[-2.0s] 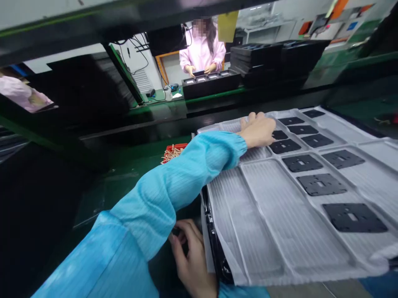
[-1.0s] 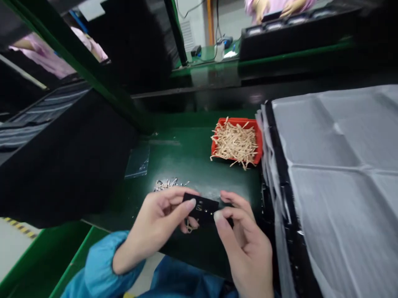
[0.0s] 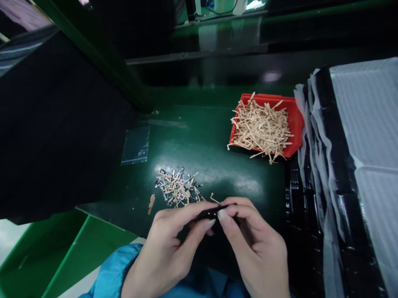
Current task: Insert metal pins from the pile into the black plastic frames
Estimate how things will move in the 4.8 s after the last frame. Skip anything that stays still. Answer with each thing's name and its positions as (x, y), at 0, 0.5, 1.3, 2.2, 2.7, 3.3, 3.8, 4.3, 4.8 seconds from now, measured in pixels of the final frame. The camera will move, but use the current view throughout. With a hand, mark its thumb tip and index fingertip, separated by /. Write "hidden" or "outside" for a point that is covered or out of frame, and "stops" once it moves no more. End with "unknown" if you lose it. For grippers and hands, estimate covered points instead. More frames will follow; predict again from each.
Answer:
black plastic frame: (210, 214) (215, 203) (206, 204) (189, 211) (202, 213) (198, 212) (201, 213) (194, 217) (200, 226)
left hand: (264, 218)/(280, 201) (261, 201)/(271, 209) (245, 187)/(257, 206) (274, 203)/(260, 209) (262, 200)/(264, 215) (258, 196)/(252, 202) (262, 201)/(257, 204) (256, 196)/(253, 207) (262, 217)/(268, 223)
right hand: (276, 212)/(275, 219) (276, 211)/(275, 214) (281, 221)/(289, 203) (282, 226)/(280, 220) (288, 220)/(282, 222) (282, 220)/(287, 205) (284, 222)/(285, 219) (279, 228)/(270, 221) (287, 233)/(283, 236)

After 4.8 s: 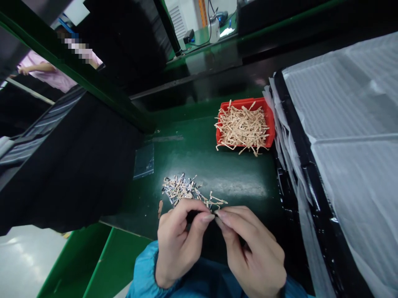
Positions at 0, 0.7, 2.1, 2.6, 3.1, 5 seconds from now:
black plastic frame: (205, 215) (208, 217) (211, 235) (211, 239) (219, 244) (217, 243)
left hand: (257, 208)/(262, 212) (259, 210)/(264, 218) (270, 254)/(275, 244) (278, 279)/(271, 253) (289, 248)/(291, 244) (282, 257)/(277, 239)
right hand: (279, 218)/(268, 215) (280, 215)/(274, 218) (296, 236)/(291, 244) (292, 241)/(287, 248) (303, 231)/(290, 247) unknown

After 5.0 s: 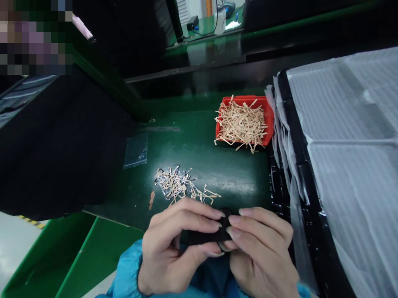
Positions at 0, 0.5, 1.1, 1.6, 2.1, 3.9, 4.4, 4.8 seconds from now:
black plastic frame: hidden hidden hidden (154, 160) (231, 89) (163, 112) stops
thin dark metal pin strip: hidden hidden hidden hidden hidden (202, 212) (205, 215) (131, 189)
left hand: (278, 245)/(273, 229) (275, 267)/(272, 244) (277, 224)/(284, 228) (237, 136)/(239, 142) (326, 75)/(317, 82) (245, 186)/(258, 196) (253, 194)/(260, 198) (189, 159)/(203, 167)

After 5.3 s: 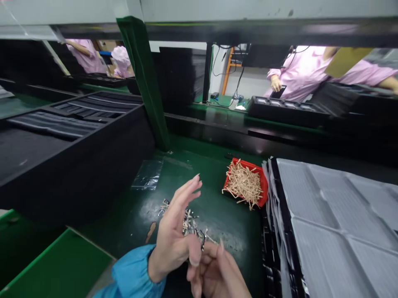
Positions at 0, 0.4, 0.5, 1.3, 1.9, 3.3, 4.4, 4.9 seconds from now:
black plastic frame: outside outside outside (360, 186) (242, 211) (243, 255) (238, 263) (221, 266)
thin dark metal pin strip: (203, 242) (202, 241) (216, 235) (238, 244) (258, 252) (247, 250) hidden hidden
left hand: (252, 255)/(249, 184) (266, 279)/(268, 207) (256, 277)/(267, 211) outside (303, 225)/(296, 219) (291, 242)/(297, 254) (279, 243)/(285, 258) (285, 258)/(273, 260)
right hand: (272, 242)/(243, 261) (263, 240)/(251, 257) (270, 240)/(259, 256) (294, 253)/(274, 246) (310, 283)/(305, 262) (300, 269)/(297, 254) (304, 277)/(315, 272) (296, 294)/(294, 290)

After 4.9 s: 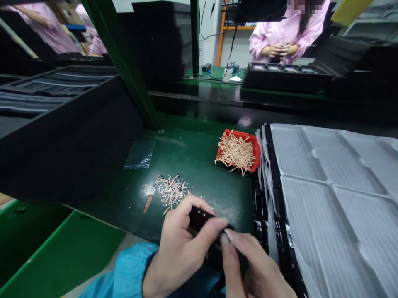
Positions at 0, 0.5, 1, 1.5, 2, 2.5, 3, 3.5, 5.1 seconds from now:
black plastic frame: (208, 223) (225, 230) (217, 236) (220, 252) (218, 257) (220, 258) (205, 133) (211, 130) (211, 130)
left hand: (272, 212)/(262, 216) (271, 232)/(276, 236) (269, 243)/(288, 248) (273, 258)/(283, 240) (277, 271)/(289, 262) (272, 263)/(284, 258) (264, 120)/(261, 115) (263, 199)/(264, 195) (186, 156)/(221, 147)
right hand: (283, 238)/(279, 234) (286, 236)/(283, 232) (300, 243)/(287, 252) (294, 264)/(296, 278) (300, 256)/(291, 272) (290, 245)/(284, 257) (263, 223)/(258, 220) (268, 232)/(260, 229) (274, 222)/(269, 215)

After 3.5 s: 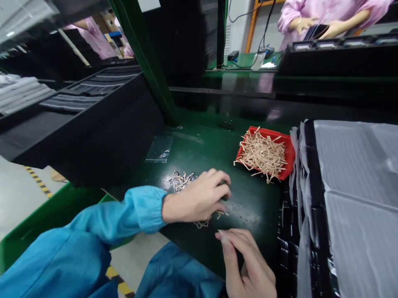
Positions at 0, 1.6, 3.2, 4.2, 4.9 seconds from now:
black plastic frame: hidden hidden outside (219, 199) (226, 195)
thin dark metal pin strip: hidden (165, 163) hidden (237, 200) (240, 201)
left hand: (277, 202)/(278, 198) (200, 152)/(235, 144) unknown
right hand: (280, 239)/(271, 236) (286, 234)/(281, 225) unknown

